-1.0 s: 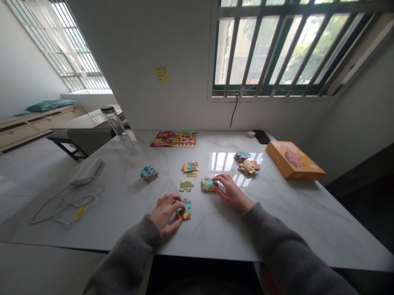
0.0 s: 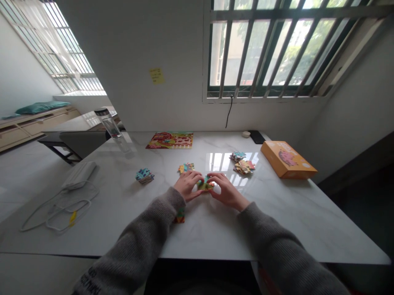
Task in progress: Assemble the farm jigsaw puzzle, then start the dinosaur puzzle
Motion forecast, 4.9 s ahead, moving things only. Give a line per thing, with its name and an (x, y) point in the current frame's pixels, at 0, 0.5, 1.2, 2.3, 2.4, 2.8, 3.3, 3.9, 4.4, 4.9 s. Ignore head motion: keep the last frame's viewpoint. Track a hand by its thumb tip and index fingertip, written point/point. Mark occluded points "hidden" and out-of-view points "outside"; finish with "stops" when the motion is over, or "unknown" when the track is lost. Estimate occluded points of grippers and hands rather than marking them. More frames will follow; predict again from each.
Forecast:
teal and olive edge puzzle piece: (205, 182) (188, 169) stops
orange and yellow corner puzzle piece: hidden (205, 185) (206, 184) (207, 186) (207, 185) (207, 188) (221, 214) stops
orange, yellow and purple edge puzzle piece: hidden hidden hidden hidden hidden hidden (206, 185) (206, 185) (206, 184) (198, 178)
left hand: (201, 190)/(203, 181) (187, 174)/(187, 169) (203, 190)/(203, 181) (206, 196)/(206, 186) (206, 195)/(205, 185) (200, 190)/(199, 179) (183, 182)/(185, 181) (189, 185)/(193, 180) (198, 190)/(201, 178) (197, 185)/(196, 174)
right hand: (211, 189)/(207, 183) (210, 190)/(208, 186) (212, 188)/(209, 180) (211, 180)/(208, 172) (211, 183)/(209, 175) (211, 198)/(210, 187) (227, 223)/(225, 215) (215, 195)/(212, 190) (211, 188)/(209, 185) (206, 187)/(202, 177)

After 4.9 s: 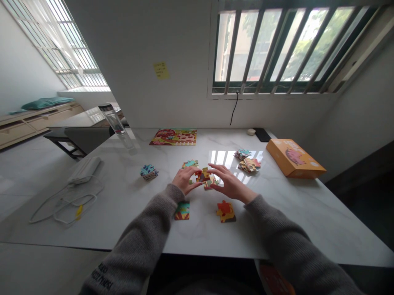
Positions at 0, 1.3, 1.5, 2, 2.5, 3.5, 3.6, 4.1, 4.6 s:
orange, yellow and purple edge puzzle piece: (203, 175) (191, 164) stops
green, red and tan edge puzzle piece: hidden (209, 178) (199, 169) (189, 166) stops
green corner puzzle piece: hidden hidden (211, 183) (211, 182) (214, 181) (210, 180) (209, 179) (212, 182) (221, 184)
left hand: (201, 182)/(201, 171) (203, 186)/(205, 181) (196, 177)/(197, 172) (184, 169)/(184, 166) (202, 183)/(203, 183) (208, 189)/(208, 176) (206, 188)/(208, 176) (198, 185)/(202, 175) (183, 189)/(186, 182)
right hand: (211, 184)/(207, 174) (212, 186)/(208, 177) (214, 183)/(210, 171) (214, 187)/(210, 177) (216, 184)/(211, 175) (211, 177)/(212, 169) (211, 178)/(210, 170) (218, 187)/(211, 178) (226, 188)/(222, 185)

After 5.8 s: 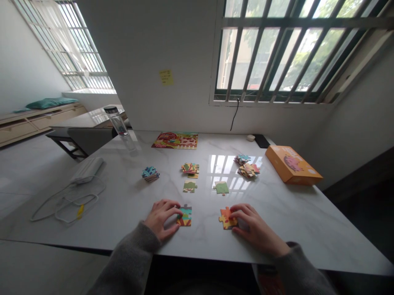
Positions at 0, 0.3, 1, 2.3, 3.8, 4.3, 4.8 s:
green, red and tan edge puzzle piece: (190, 168) (190, 168) (190, 169) (207, 178) (209, 182) stops
left hand: (176, 224)/(181, 216) (174, 225)/(179, 216) (183, 173)/(183, 167) (204, 187)/(201, 182) (206, 191)/(206, 177) (204, 187)/(204, 183) (206, 192)/(208, 180)
right hand: (235, 227)/(230, 221) (235, 228)/(231, 221) (236, 219)/(231, 212) (215, 176)/(212, 168) (209, 184)/(208, 188) (210, 182)/(215, 189) (209, 184)/(212, 190)

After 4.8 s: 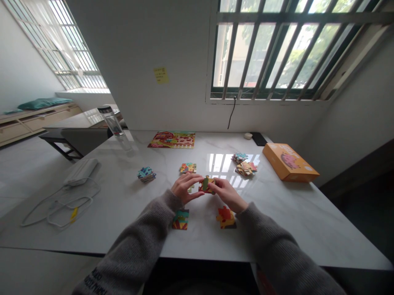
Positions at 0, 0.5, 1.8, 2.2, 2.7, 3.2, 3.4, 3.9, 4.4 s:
green, red and tan edge puzzle piece: (207, 184) (208, 183) (213, 184) (221, 196) (219, 196) (219, 194) (219, 194) (219, 194) (219, 190)
left hand: (204, 192)/(205, 179) (203, 190)/(204, 185) (198, 186)/(201, 181) (206, 190)/(216, 188) (211, 191)/(219, 187) (210, 191)/(218, 186) (210, 191)/(218, 187) (210, 192)/(218, 188) (206, 183)/(213, 180)
right hand: (206, 183)/(209, 189) (209, 179)/(209, 185) (219, 192)/(216, 183) (229, 202)/(225, 195) (226, 202)/(223, 195) (226, 200)/(223, 195) (226, 199)/(223, 195) (226, 199)/(222, 193) (225, 195)/(221, 189)

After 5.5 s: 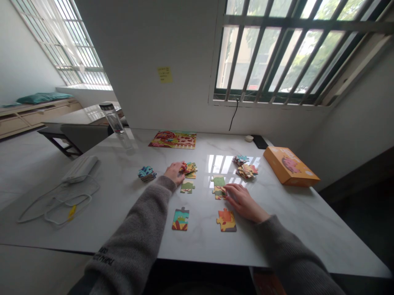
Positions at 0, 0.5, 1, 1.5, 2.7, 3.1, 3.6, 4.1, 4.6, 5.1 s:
orange and yellow corner puzzle piece: (227, 220) (227, 220) (227, 220) (227, 220) (227, 220) (227, 220) (227, 220) (223, 231) stops
orange, yellow and purple edge puzzle piece: (188, 168) (187, 169) (214, 181) (220, 188) (218, 190) (220, 195) (223, 207) (222, 217) (222, 210) (223, 208)
left hand: (183, 175)/(185, 170) (186, 174)/(184, 170) (214, 188)/(213, 172) (214, 196)/(216, 181) (210, 198)/(212, 184) (214, 203)/(214, 190) (208, 203)/(221, 193) (207, 201)/(218, 198) (211, 203)/(219, 200) (218, 215)/(218, 203)
right hand: (227, 196)/(222, 189) (227, 196)/(223, 190) (221, 185)/(220, 188) (222, 179)/(224, 187) (224, 187)/(220, 181) (228, 197)/(223, 189) (229, 212)/(226, 203) (230, 224)/(225, 211) (228, 214)/(224, 205) (230, 215)/(225, 207)

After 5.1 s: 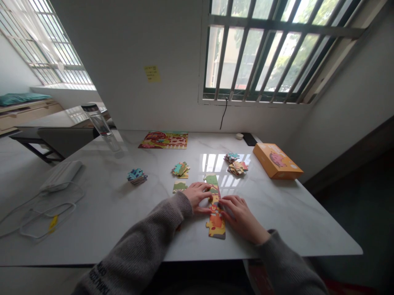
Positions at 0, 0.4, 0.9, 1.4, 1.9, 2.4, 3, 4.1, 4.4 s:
teal and olive edge puzzle piece: (180, 169) (180, 169) (180, 169) (180, 169) (180, 169) (181, 169) (180, 169) (200, 180) (200, 178)
left hand: (211, 213)/(211, 201) (211, 212)/(211, 201) (212, 210)/(211, 201) (212, 214)/(211, 201) (214, 214)/(211, 201) (180, 174)/(181, 170) (182, 176)/(176, 169) (196, 179)/(193, 181) (195, 180)/(192, 180)
right hand: (223, 212)/(218, 204) (222, 240)/(221, 220) (223, 234)/(219, 217) (224, 233)/(217, 215) (223, 232)/(214, 214) (223, 215)/(217, 204) (197, 189)/(191, 183) (202, 178)/(207, 185) (204, 176)/(208, 183)

